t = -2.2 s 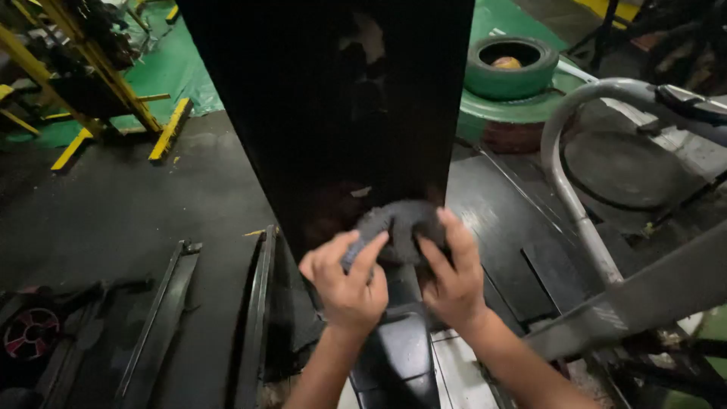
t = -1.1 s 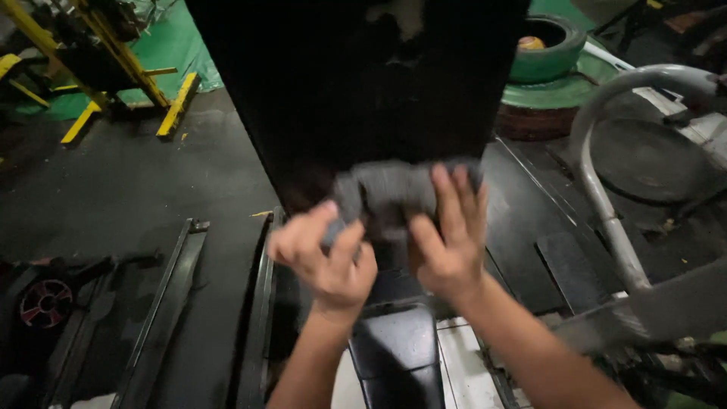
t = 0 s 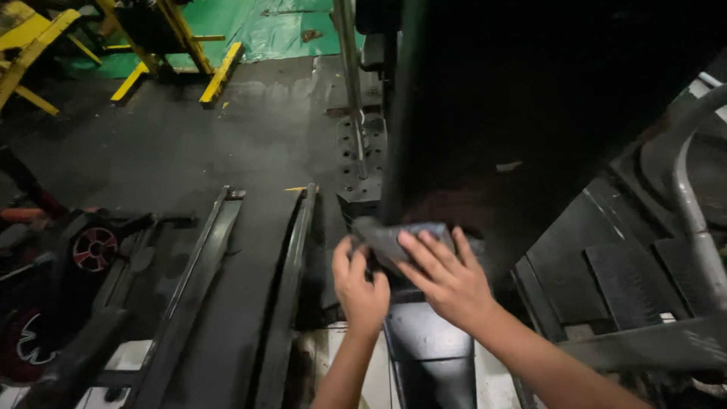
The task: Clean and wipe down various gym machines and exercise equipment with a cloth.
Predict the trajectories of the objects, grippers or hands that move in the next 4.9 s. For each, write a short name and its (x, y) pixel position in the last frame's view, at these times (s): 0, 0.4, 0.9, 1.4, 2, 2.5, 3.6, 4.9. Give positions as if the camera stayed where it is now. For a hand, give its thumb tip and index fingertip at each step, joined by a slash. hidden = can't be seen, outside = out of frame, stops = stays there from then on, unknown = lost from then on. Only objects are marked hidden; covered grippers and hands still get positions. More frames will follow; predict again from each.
dark gray cleaning cloth: (407, 241) (436, 265) (460, 183) (455, 151) (436, 226) (410, 103) (395, 195) (338, 202)
left hand: (375, 268)/(366, 241) (412, 304)/(425, 265) (424, 214)/(430, 198) (403, 192)/(415, 174) (414, 240)/(419, 232) (347, 159)/(356, 135) (361, 216)/(369, 209) (301, 231)/(303, 219)
right hand: (426, 277)/(402, 258) (467, 291)/(453, 278) (463, 210)/(471, 195) (480, 193)/(482, 171) (456, 257)/(453, 235) (445, 164)/(426, 122) (418, 221)/(409, 204) (375, 234)/(355, 220)

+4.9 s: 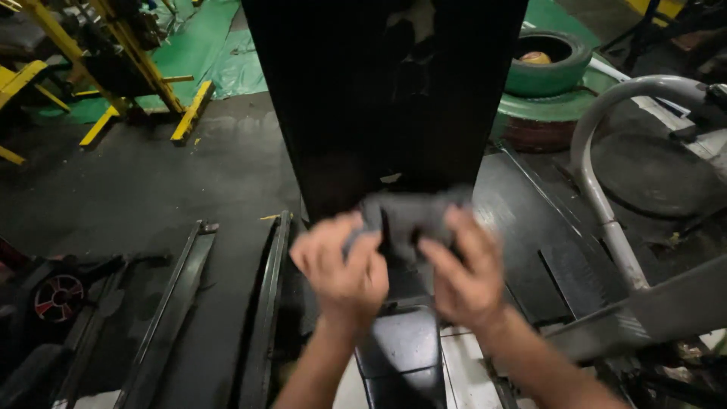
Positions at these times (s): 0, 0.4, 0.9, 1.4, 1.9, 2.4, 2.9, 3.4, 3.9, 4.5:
dark gray cleaning cloth: (409, 222) (454, 221) (506, 227) (466, 238) (493, 148) (459, 279) (401, 241) (495, 235) (449, 324) (471, 290)
left hand: (368, 246)/(374, 235) (408, 245)/(417, 242) (449, 258)/(465, 243) (439, 269)/(446, 261) (429, 202)/(453, 185) (427, 297)/(441, 287) (366, 272)/(357, 263) (446, 256)/(426, 222) (422, 317)/(422, 287) (429, 300)/(435, 301)
right hand: (442, 258)/(426, 242) (466, 251)/(456, 236) (538, 271)/(530, 244) (475, 278)/(480, 240) (496, 224)/(517, 164) (474, 318)/(474, 280) (420, 271)/(400, 250) (501, 291)/(478, 254) (453, 355)/(439, 333) (496, 320)/(485, 309)

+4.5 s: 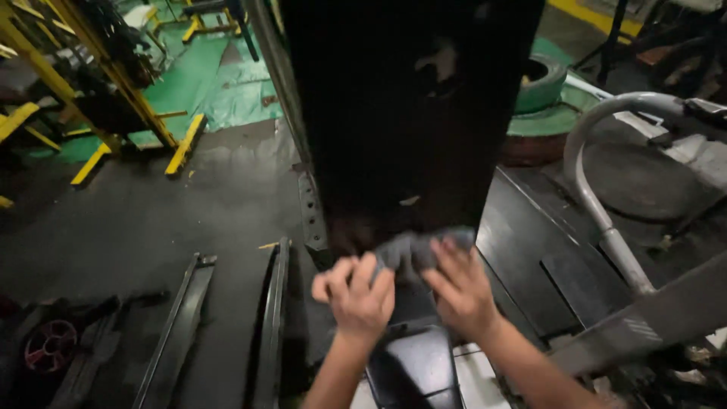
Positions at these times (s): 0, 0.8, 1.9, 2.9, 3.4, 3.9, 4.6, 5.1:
dark gray cleaning cloth: (415, 254) (413, 241) (409, 263) (403, 302) (356, 152) (346, 184) (392, 312) (425, 285)
left hand: (384, 269)/(388, 265) (392, 261)/(390, 269) (384, 289)/(391, 282) (392, 309)/(408, 285) (269, 201)/(263, 178) (309, 226)/(302, 189) (372, 330)/(392, 307) (406, 306)/(390, 280)
right hand: (439, 277)/(429, 270) (434, 261)/(430, 254) (434, 284)/(421, 269) (433, 313)/(418, 277) (336, 208)/(345, 162) (326, 206)/(348, 149) (404, 315)/(418, 282) (441, 300)/(454, 283)

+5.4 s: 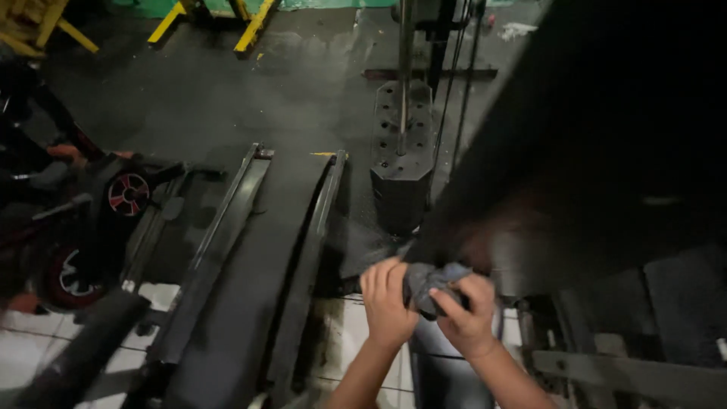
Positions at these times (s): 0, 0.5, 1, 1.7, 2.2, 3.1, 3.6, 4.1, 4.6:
dark gray cleaning cloth: (432, 286) (407, 303) (407, 239) (420, 297) (411, 283) (389, 236) (392, 201) (388, 203) (404, 289)
left hand: (422, 290)/(406, 264) (381, 295)/(381, 278) (394, 230)/(381, 216) (393, 271)/(391, 259) (377, 267)/(370, 257) (357, 238)/(353, 223) (358, 197)/(358, 186) (367, 190)/(365, 174) (392, 254)/(401, 246)
right hand: (443, 301)/(434, 292) (422, 302)/(419, 259) (420, 259)/(430, 236) (457, 328)/(468, 310) (455, 298)/(458, 283) (424, 234)/(427, 217) (435, 193)/(443, 186) (418, 212)/(437, 205) (412, 332)/(431, 334)

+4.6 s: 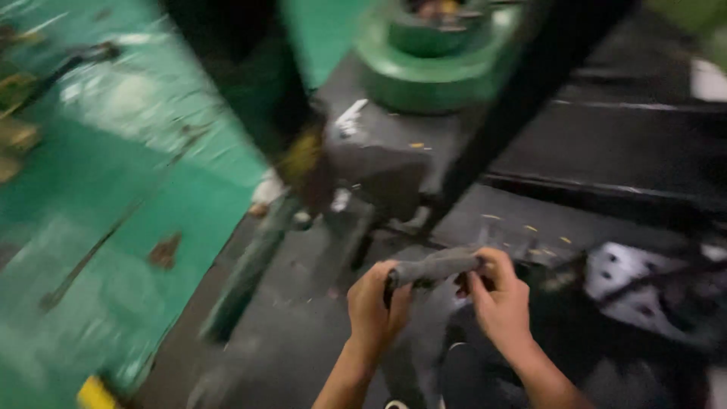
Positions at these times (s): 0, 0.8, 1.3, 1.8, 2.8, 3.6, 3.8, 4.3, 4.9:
dark gray cleaning cloth: (434, 270) (570, 187) outside (642, 49) (524, 201) (493, 220) (554, 181) (518, 201) (604, 141)
left hand: (403, 276)/(395, 265) (506, 163)/(504, 157) (677, 81)/outside (611, 60)/outside (515, 197)/(483, 123) (483, 237)/(461, 189) (531, 213)/(501, 136) (514, 225)/(485, 173) (603, 176)/(562, 90)
right hand: (471, 272)/(474, 254) (625, 216)/(671, 198) (690, 121)/outside (641, 109)/outside (540, 220)/(584, 182) (506, 248)/(538, 223) (577, 212)/(642, 172) (545, 234)/(574, 201) (619, 174)/(676, 129)

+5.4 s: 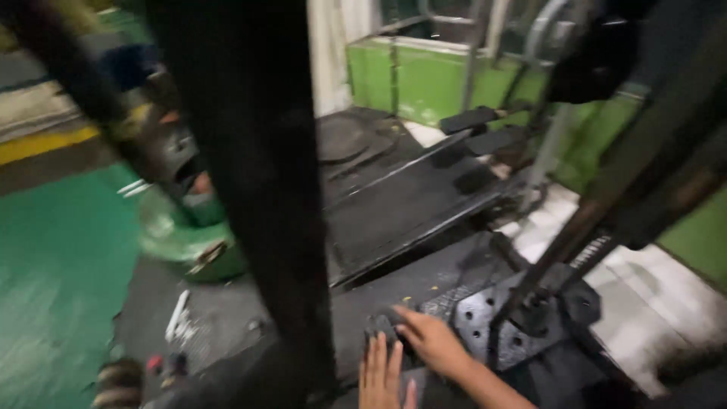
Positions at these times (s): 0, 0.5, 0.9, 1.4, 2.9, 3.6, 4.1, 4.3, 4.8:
dark gray cleaning cloth: (383, 329) (622, 140) (468, 242) (515, 48) (409, 260) outside outside outside outside
left hand: (408, 378)/(391, 345) (570, 129)/(620, 76) (453, 238)/(432, 188) (464, 71)/outside (393, 267)/(392, 242) outside outside outside unknown
right hand: (401, 328)/(398, 308) (638, 149)/(686, 101) (475, 266)/(517, 225) (520, 123)/(568, 70) (431, 274)/(442, 259) outside outside outside unknown

